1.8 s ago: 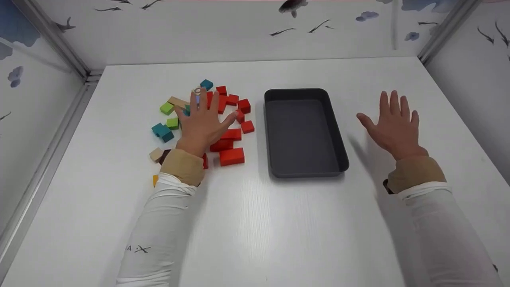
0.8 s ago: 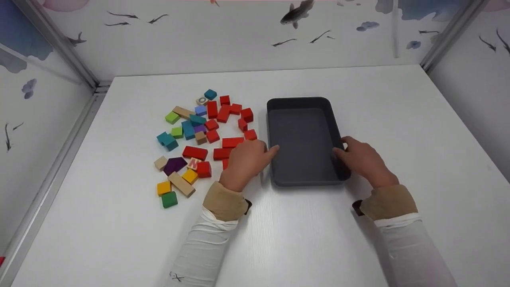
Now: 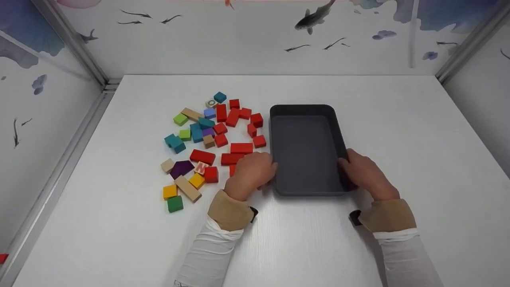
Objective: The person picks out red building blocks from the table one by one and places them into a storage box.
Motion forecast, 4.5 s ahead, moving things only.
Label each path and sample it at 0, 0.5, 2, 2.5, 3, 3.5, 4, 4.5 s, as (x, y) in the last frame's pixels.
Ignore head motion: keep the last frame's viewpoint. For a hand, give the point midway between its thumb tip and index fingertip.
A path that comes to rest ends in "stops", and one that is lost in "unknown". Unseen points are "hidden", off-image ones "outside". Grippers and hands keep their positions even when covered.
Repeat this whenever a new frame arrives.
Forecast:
thick red rectangular block: (233, 171) (233, 171) (250, 169) (253, 168) (256, 167) (258, 166) (259, 165) (261, 156)
left hand: (278, 173) (277, 171) (253, 171) (256, 172) (260, 171) (260, 169) (259, 171) (260, 161)

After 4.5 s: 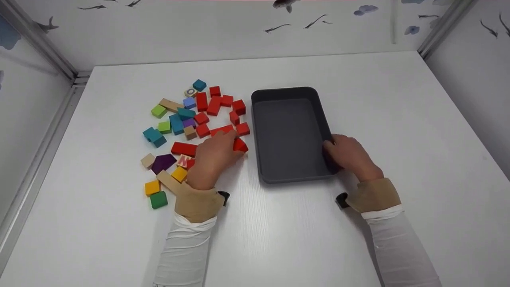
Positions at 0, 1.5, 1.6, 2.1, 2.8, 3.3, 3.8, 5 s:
thick red rectangular block: (240, 146) (300, 158) (300, 160) (306, 165) (314, 165) stops
left hand: (245, 149) (300, 161) (301, 163) (305, 168) (310, 166) (310, 168) (308, 167) (221, 136)

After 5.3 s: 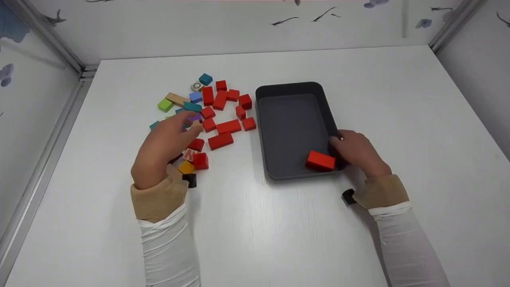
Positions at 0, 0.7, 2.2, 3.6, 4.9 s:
flat red rectangular block: (196, 144) (196, 144) (198, 142) (209, 139) (231, 135)
left hand: (208, 126) (201, 135) (205, 145) (223, 143) (240, 136)

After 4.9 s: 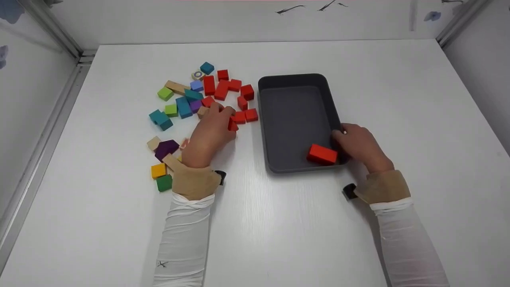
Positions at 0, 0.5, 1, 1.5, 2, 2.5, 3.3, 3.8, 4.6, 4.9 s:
flat red rectangular block: (233, 125) (256, 128) (272, 133) (280, 149) (287, 155) (290, 156) (290, 154) (290, 147) (301, 154) (301, 153)
left hand: (241, 127) (264, 129) (279, 135) (287, 149) (293, 154) (295, 156) (294, 152) (291, 153) (294, 157) (291, 160)

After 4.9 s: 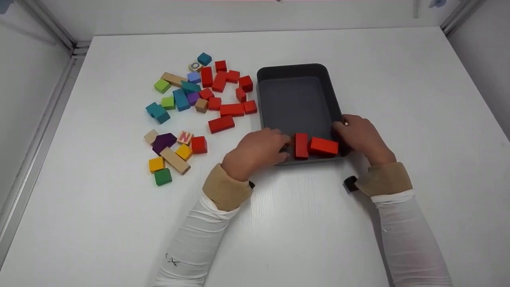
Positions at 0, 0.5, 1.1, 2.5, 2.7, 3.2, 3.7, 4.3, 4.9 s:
red cube block: (199, 144) (199, 144) (199, 144) (199, 144) (207, 147) (227, 135) (236, 134) (239, 133) (243, 125)
left hand: (291, 153) (289, 150) (253, 129) (214, 132) (219, 135) (238, 144) (244, 141) (246, 136) (252, 128)

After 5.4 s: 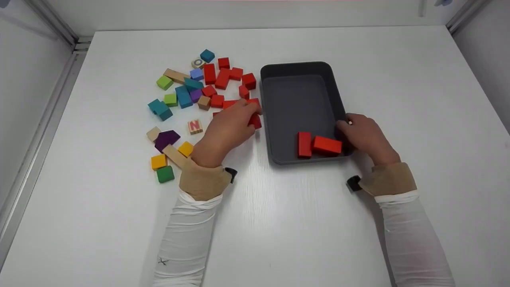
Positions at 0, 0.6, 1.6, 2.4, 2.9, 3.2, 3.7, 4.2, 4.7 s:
red cube block: (255, 121) (270, 128) (288, 150) (290, 152) (289, 151) stops
left hand: (263, 125) (277, 132) (293, 150) (295, 153) (293, 152) (294, 148) (288, 138) (274, 132) (255, 120)

